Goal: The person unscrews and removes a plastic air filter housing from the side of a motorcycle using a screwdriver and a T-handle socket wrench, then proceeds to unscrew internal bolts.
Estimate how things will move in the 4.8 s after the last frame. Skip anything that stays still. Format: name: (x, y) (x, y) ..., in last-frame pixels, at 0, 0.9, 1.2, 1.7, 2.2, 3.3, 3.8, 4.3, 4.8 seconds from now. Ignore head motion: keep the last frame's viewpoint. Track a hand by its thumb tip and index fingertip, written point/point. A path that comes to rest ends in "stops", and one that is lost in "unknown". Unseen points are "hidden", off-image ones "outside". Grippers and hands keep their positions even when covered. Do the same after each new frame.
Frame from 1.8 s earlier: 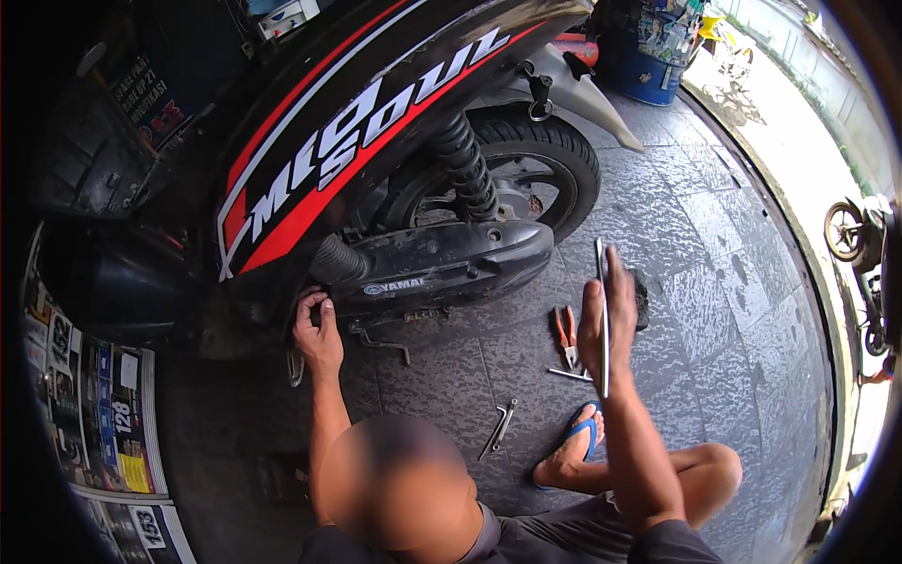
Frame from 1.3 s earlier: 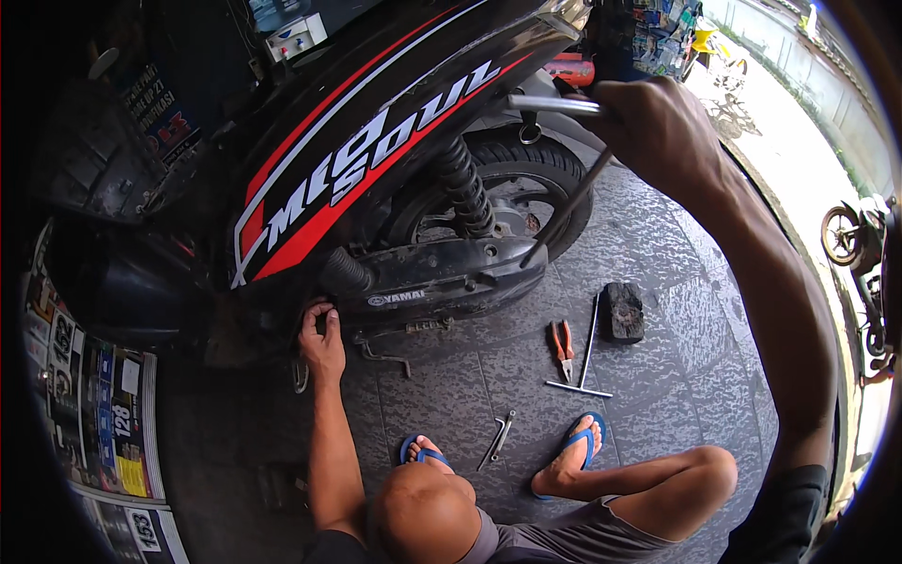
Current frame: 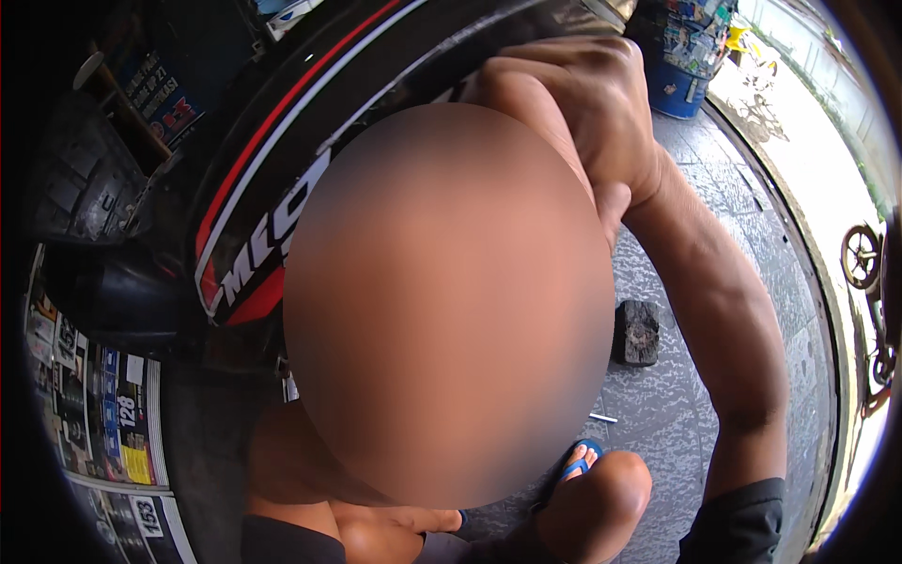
metal T-handle socket wrench: hidden (547, 226) (506, 234) (531, 236) (491, 232) (455, 303) (538, 275) (541, 287) (515, 314)
left hand: (622, 207)/(513, 132) (495, 299)/(485, 263) (496, 298)/(486, 265) (503, 299)/(490, 264) stops
right hand: (495, 137)/(507, 110) (686, 125)/(593, 190) (579, 83)/(553, 142) (563, 151)/(541, 167) (469, 137)/(504, 138) (465, 223)/(444, 187) (544, 218)/(552, 220) (557, 201)/(535, 216) (555, 182)/(487, 210)

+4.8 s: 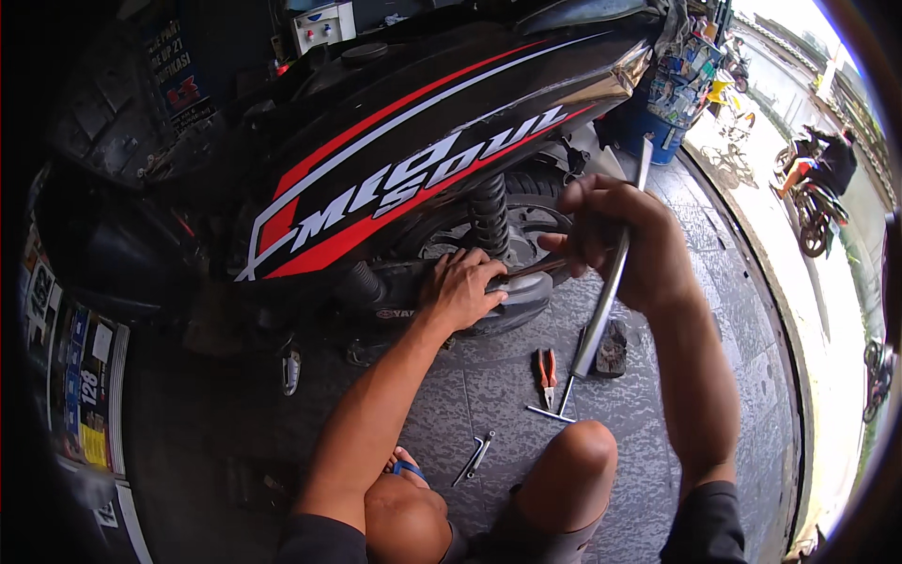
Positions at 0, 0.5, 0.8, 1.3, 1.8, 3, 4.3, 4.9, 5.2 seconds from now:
metal T-handle socket wrench: (567, 259) (566, 254) (563, 262) (572, 252) (593, 257) (543, 422) stops
left hand: (502, 292)/(501, 268) (497, 289)/(496, 265) (501, 290)/(498, 266) (499, 290)/(497, 266) (499, 291)/(496, 266) (494, 273)/(488, 260) (498, 271)/(487, 259) (500, 272)/(488, 260) (500, 275)/(482, 267)
right hand: (599, 181)/(555, 193) (637, 178)/(577, 192) (585, 200)/(582, 178) (595, 209)/(588, 204) (614, 222)/(597, 207) (505, 409)/(514, 419) (505, 438)/(504, 434) stops

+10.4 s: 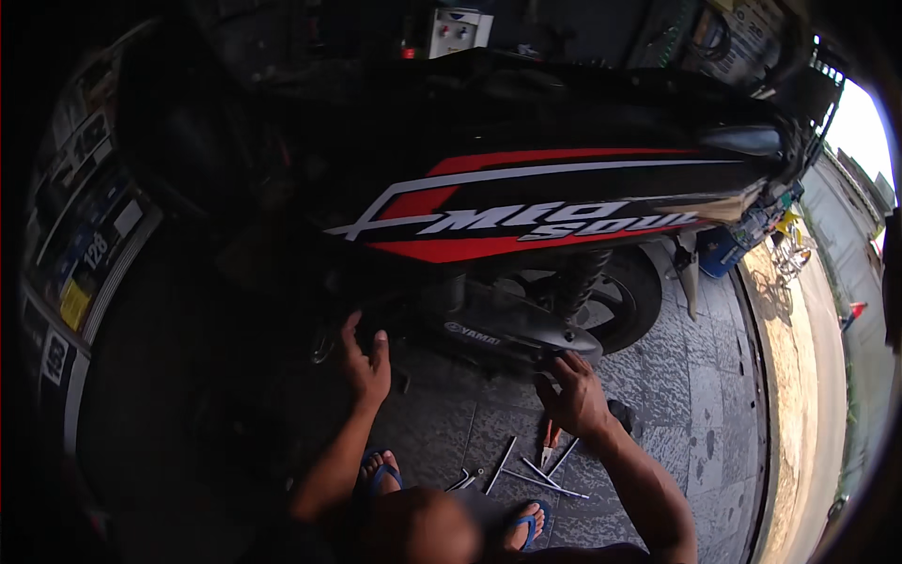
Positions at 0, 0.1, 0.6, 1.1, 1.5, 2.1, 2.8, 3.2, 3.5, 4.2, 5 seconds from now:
small bent metal screwdriver: (457, 484) (457, 484) (457, 484) (457, 484) (445, 479) (422, 420) (400, 336) (392, 330) (389, 328) (368, 334) (407, 341)
left hand: (379, 333)/(358, 313) (385, 330)/(364, 311) (403, 319)/(409, 304) (403, 302)/(406, 292) (387, 303)/(388, 295) (387, 304)/(388, 296) (395, 306)/(394, 293) (388, 298)/(383, 285) (384, 299)/(381, 287) (403, 316)/(401, 299) (418, 309)/(415, 297)
right hand: (541, 379)/(543, 365) (526, 369)/(529, 349) (487, 354)/(490, 340) (459, 492)/(467, 499) (444, 490)/(442, 493) (426, 444)/(435, 438) (406, 356)/(408, 353) (397, 348)/(391, 347) (389, 345)/(384, 346) (380, 343)/(363, 340) (432, 356)/(426, 357)

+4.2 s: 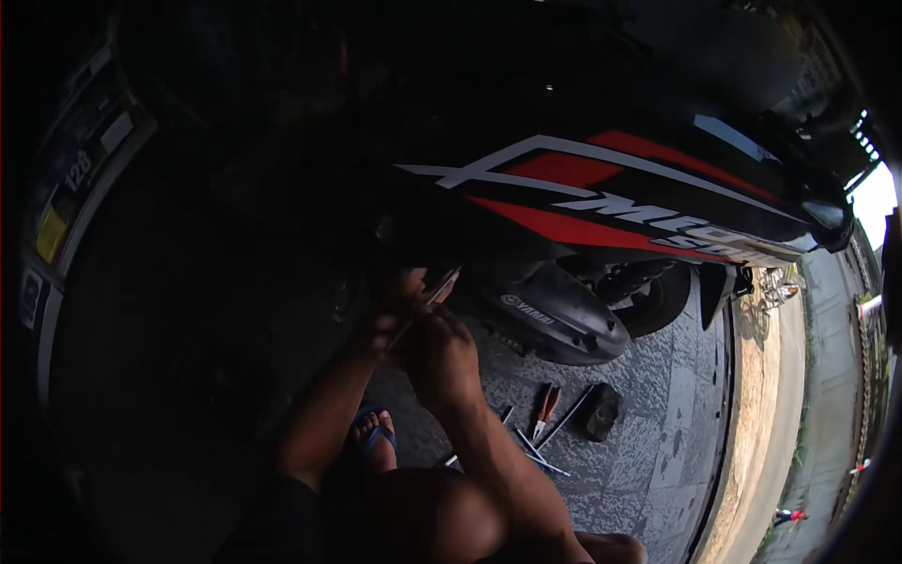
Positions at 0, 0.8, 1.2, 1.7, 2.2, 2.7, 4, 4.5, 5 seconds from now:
small bent metal screwdriver: (427, 305) (427, 314) (388, 318) (451, 286) (457, 274) (460, 261) (540, 360) (542, 269) (510, 264)
left hand: (442, 275)/(439, 254) (463, 272)/(460, 257) (468, 268)/(463, 248) (461, 285)/(459, 264) (403, 507)/(396, 503) (390, 466)/(378, 429) (401, 328)/(393, 321) (463, 282)/(453, 277) (467, 279)/(450, 274)
right hand: (425, 310)/(402, 302) (477, 328)/(466, 327) (453, 313)/(437, 315) (498, 299)/(497, 304) (491, 304)/(485, 307) (486, 298)/(476, 306) (523, 320)/(524, 309) (517, 266)/(517, 258) (507, 266)/(507, 260)

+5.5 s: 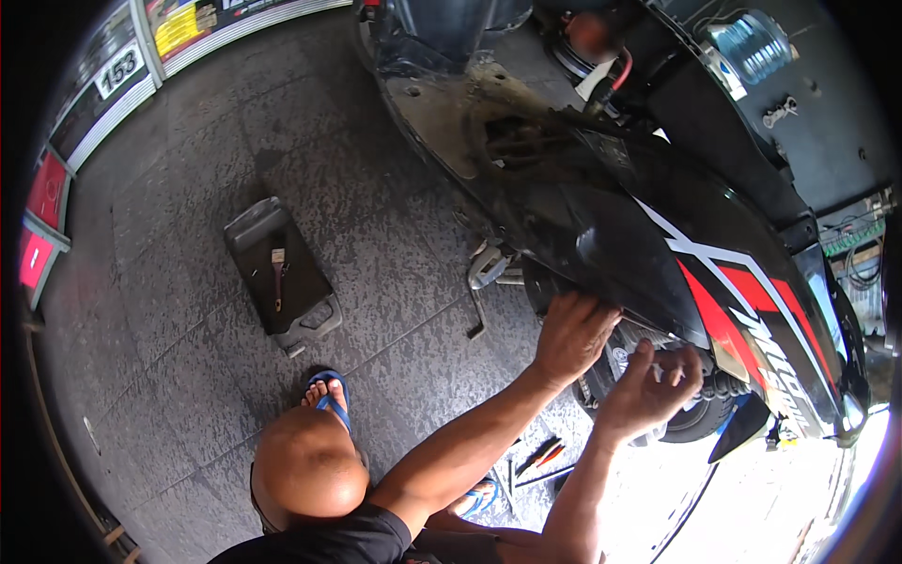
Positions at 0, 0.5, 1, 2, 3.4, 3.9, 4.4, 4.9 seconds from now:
small bent metal screwdriver: (641, 333) (639, 323) (629, 323) (629, 313) (628, 314) (634, 321) (622, 314) (621, 318)
left hand: (616, 314)/(619, 303) (614, 312)/(613, 299) (609, 310)/(606, 306) (617, 305)/(613, 295) (613, 306)/(604, 296) (606, 308)/(601, 295) (590, 299)/(592, 294) (590, 300)/(592, 296)
right hand: (650, 339)/(683, 336) (667, 348)/(674, 325) (662, 334)/(674, 314) (681, 346)/(686, 329) (656, 326)/(660, 313) (674, 341)/(686, 318) (655, 330)/(657, 302) (667, 349)/(675, 312)

